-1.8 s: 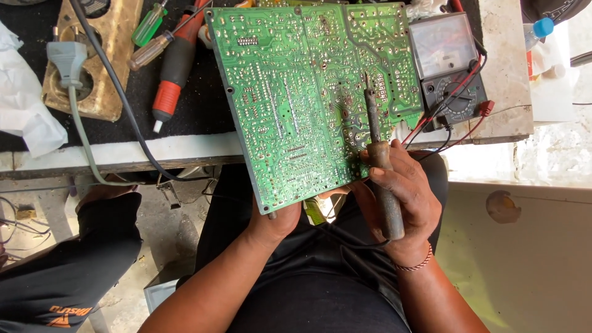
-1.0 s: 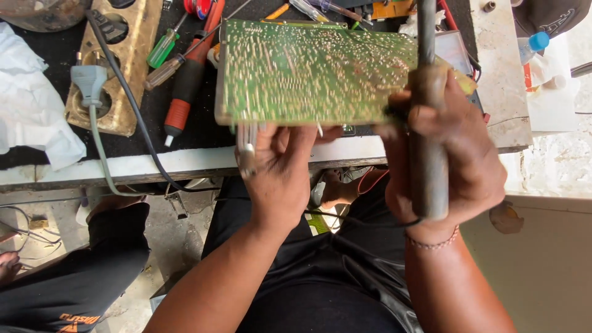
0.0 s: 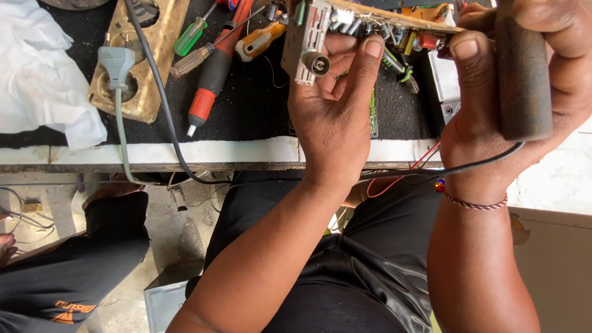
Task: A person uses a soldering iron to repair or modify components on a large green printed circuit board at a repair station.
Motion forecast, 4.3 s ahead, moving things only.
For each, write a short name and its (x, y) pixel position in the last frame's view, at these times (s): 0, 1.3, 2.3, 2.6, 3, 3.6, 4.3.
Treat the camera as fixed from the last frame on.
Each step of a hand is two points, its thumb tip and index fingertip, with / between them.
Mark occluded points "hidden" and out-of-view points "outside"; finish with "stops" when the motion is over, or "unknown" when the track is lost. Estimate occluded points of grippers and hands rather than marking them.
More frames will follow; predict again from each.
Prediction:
large green circuit board: (388, 17) (355, 53) (349, 75) (343, 93) stops
wooden-handled soldering iron: (520, 28) (469, 64) (403, 128) (404, 163) (389, 205) (386, 199) (385, 201)
left hand: (370, 50)/(340, 26) (348, 94)/(337, 77) (322, 136)/(315, 145) (309, 168)/(318, 159) (302, 176)/(316, 158) (308, 170)/(312, 153) (309, 171)/(314, 153)
right hand: (465, 31)/(524, 24) (427, 103)/(467, 100) (382, 154)/(393, 162) (370, 216)/(393, 189) (399, 249)/(400, 204) (412, 231)/(397, 189) (409, 230)/(393, 189)

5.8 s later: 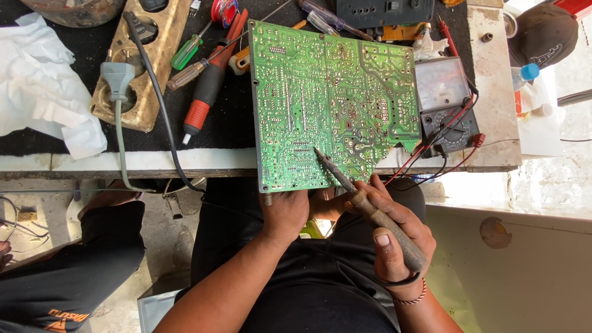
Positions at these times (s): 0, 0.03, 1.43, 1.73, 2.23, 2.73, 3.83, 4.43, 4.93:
wooden-handled soldering iron: (365, 205) (365, 205) (370, 203) (369, 202) (369, 201) (368, 201) (381, 198) (376, 200) (374, 202)
right hand: (381, 233)/(372, 196) (381, 233)/(372, 196) (390, 230)/(383, 194) (387, 230)/(382, 194) (385, 226)/(381, 194) (384, 227)/(379, 191) (397, 227)/(393, 188) (395, 232)/(390, 192) (395, 232)/(388, 193)

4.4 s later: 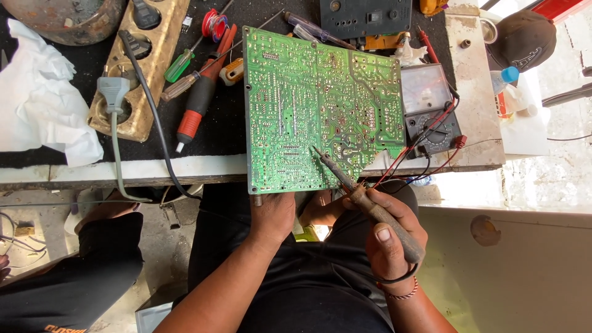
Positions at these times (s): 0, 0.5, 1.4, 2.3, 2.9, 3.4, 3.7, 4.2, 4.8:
wooden-handled soldering iron: (363, 200) (361, 202) (355, 201) (350, 202) (351, 203) (355, 200) (355, 200) (353, 201) (345, 207)
right hand: (381, 229)/(376, 192) (381, 229)/(374, 193) (373, 223)/(367, 193) (361, 222)/(358, 193) (363, 225)/(360, 196) (372, 224)/(368, 193) (371, 225)/(366, 193) (369, 223)/(364, 194) (353, 232)/(351, 201)

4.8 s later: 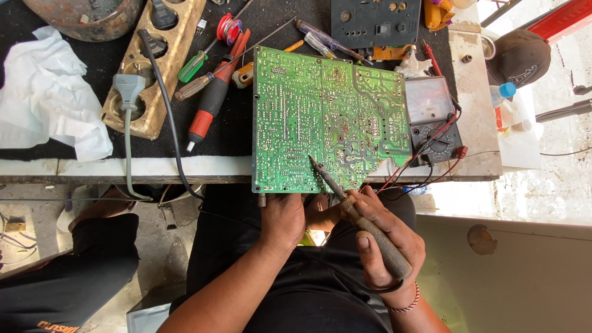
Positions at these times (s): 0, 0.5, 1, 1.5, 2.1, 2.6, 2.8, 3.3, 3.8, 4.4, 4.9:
left hand: (296, 175)/(299, 161) (298, 174)/(293, 157) (298, 175)/(293, 159) (305, 187)/(297, 163) (304, 186)/(297, 163) (303, 188)/(297, 165) (303, 188)/(297, 165) (297, 178)/(296, 160) (298, 177)/(302, 162) (297, 172)/(295, 154) (300, 186)/(298, 164)
right hand: (362, 235)/(360, 205) (360, 235)/(359, 205) (358, 237)/(357, 206) (361, 233)/(360, 204) (381, 228)/(373, 199) (381, 226)/(372, 197) (380, 225)/(371, 197) (374, 225)/(368, 198) (372, 227)/(368, 199) stops

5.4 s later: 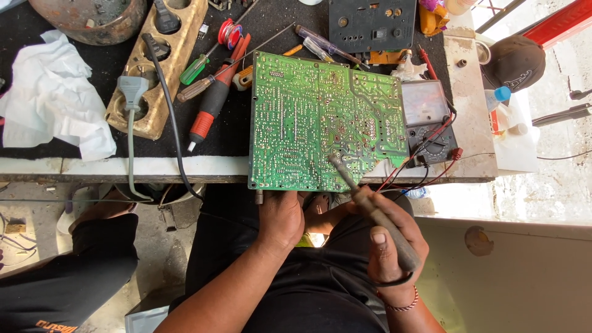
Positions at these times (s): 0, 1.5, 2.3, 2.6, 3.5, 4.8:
wooden-handled soldering iron: (366, 203) (356, 174) (355, 176) (364, 196) (356, 189) (352, 216)
left hand: (296, 174)/(289, 157) (302, 171)/(301, 164) (306, 171)/(301, 156) (302, 174)/(297, 161) (301, 172)/(300, 160) (304, 179)/(306, 173)
right hand: (375, 233)/(377, 197) (332, 191)/(343, 188) (325, 203)/(342, 188) (344, 232)/(353, 214) (341, 223)/(347, 204) (359, 246)/(359, 210)

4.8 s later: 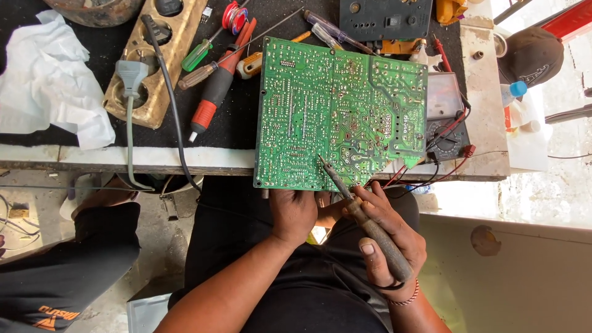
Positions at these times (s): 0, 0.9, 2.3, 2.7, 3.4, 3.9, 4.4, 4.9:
left hand: (309, 172)/(311, 167) (307, 173)/(308, 159) (308, 168)/(305, 154) (310, 168)/(307, 156) (309, 167)/(308, 156) (308, 167)/(309, 156) (308, 165)/(305, 149) (306, 163)/(306, 149)
right hand: (365, 245)/(366, 207) (365, 238)/(362, 204) (362, 231)/(363, 199) stops

